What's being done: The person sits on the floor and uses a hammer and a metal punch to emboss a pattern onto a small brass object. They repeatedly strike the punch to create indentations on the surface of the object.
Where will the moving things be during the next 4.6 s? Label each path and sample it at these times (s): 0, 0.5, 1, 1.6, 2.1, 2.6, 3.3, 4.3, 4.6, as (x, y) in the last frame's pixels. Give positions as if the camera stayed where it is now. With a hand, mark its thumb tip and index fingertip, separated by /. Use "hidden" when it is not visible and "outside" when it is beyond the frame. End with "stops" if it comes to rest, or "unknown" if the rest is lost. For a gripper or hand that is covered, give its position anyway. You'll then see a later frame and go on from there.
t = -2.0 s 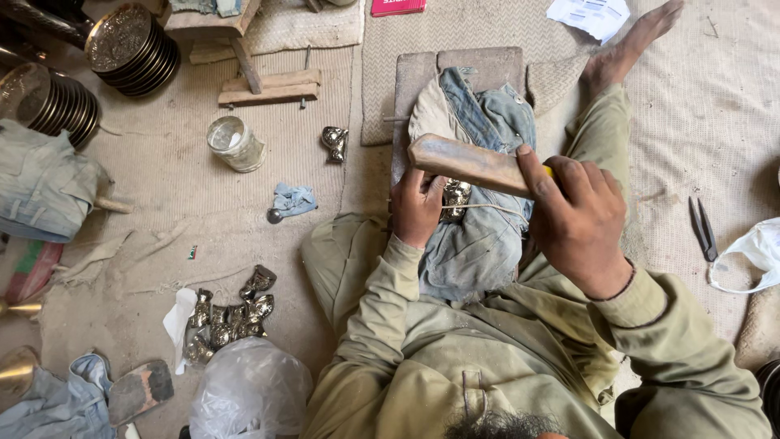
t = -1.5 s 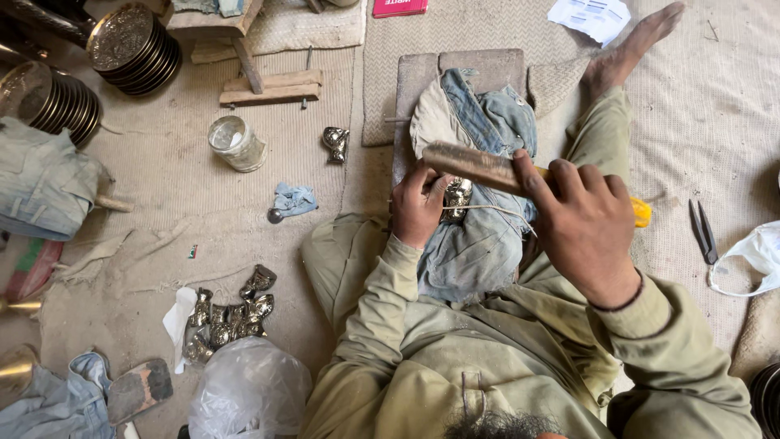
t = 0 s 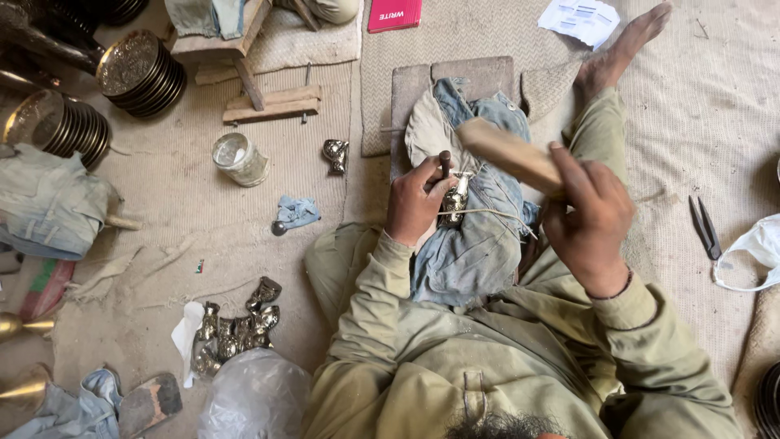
wooden mallet stick with yellow handle: (540, 169) (529, 199) (526, 198) (527, 194) (530, 195) (527, 196) (538, 191) (529, 189) (537, 198)
dark metal punch: (444, 169) (438, 183) (433, 191) (432, 194) (432, 193) (435, 193) (443, 182) (434, 193) (435, 196)
left hand: (456, 177)/(449, 157) (451, 188)/(442, 174) (447, 186)/(441, 172) (450, 188)/(443, 173) (446, 188)/(444, 171) (446, 187)/(446, 169) (451, 188)/(447, 169) (450, 191)/(440, 181) (451, 194)/(443, 182)
right hand: (558, 187)/(552, 145) (540, 210)/(541, 191) (545, 200)/(542, 171) (545, 201)/(538, 171) (547, 200)/(541, 169) (547, 202)/(543, 169) (551, 200)/(547, 169) (542, 198)/(542, 184) (542, 201)/(538, 173)

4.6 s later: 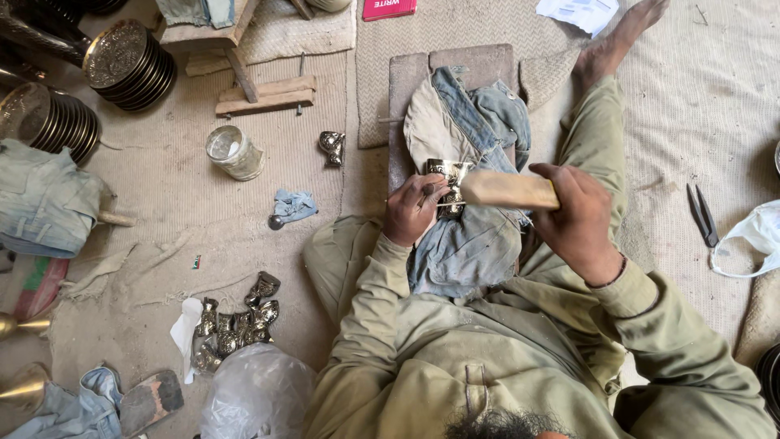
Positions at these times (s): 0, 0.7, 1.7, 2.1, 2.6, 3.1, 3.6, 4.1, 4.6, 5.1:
wooden mallet stick with yellow handle: (531, 193) (516, 198) (527, 189) (525, 186) (528, 189) (522, 193) (519, 199) (552, 217) (554, 223) (556, 229)
dark metal punch: (429, 191) hidden hidden (431, 172) (432, 188) (435, 174) (438, 161) (441, 147) (476, 156) (476, 155)
small embossed brass piece: (450, 188) (450, 188) (450, 188) (450, 188) (450, 188) (450, 188) (450, 188) (450, 188) (450, 197) (455, 209)
left hand: (445, 189)/(437, 178) (442, 193)/(436, 177) (440, 190)/(439, 170) (441, 190)/(442, 173) (442, 188)/(438, 172) (444, 190)/(441, 180) (445, 189)/(442, 176) (439, 153)/(438, 152) (471, 163)/(466, 158) (469, 162)/(467, 157)
right hand: (537, 196)/(532, 168) (536, 193)/(528, 163) (538, 195)/(534, 165) (532, 195)/(531, 168) (543, 191)/(539, 163) (537, 197)/(529, 169) (537, 202)/(532, 177) (529, 232)/(537, 225) (521, 234)/(525, 229) (525, 240)/(527, 232)

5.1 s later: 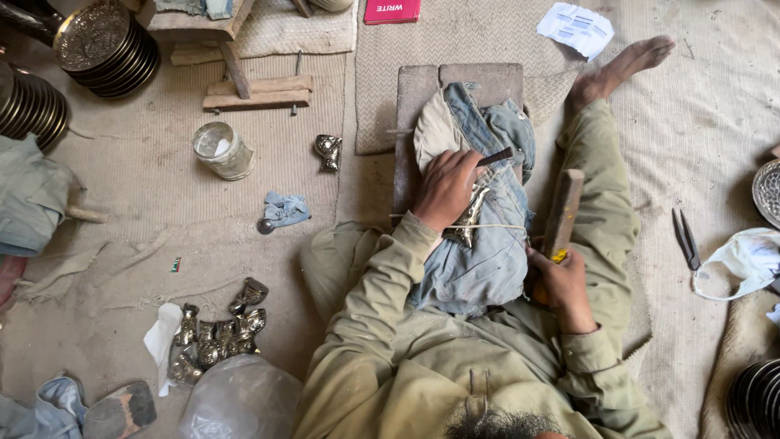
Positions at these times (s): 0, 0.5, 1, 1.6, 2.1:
wooden mallet stick with yellow handle: (558, 237) (690, 210) (526, 136) (523, 137) (512, 132)
dark metal punch: (487, 161) (424, 183) (433, 162) (458, 167) (457, 166)
left hand: (480, 167)/(478, 162) (434, 181)/(429, 175) (449, 176)/(441, 161) (470, 181)/(456, 163) (468, 179)/(454, 166)
right hand: (527, 246)/(528, 239) (651, 244)/(679, 194) (543, 171)/(540, 148) (527, 162)/(537, 143) (536, 149)/(530, 130)

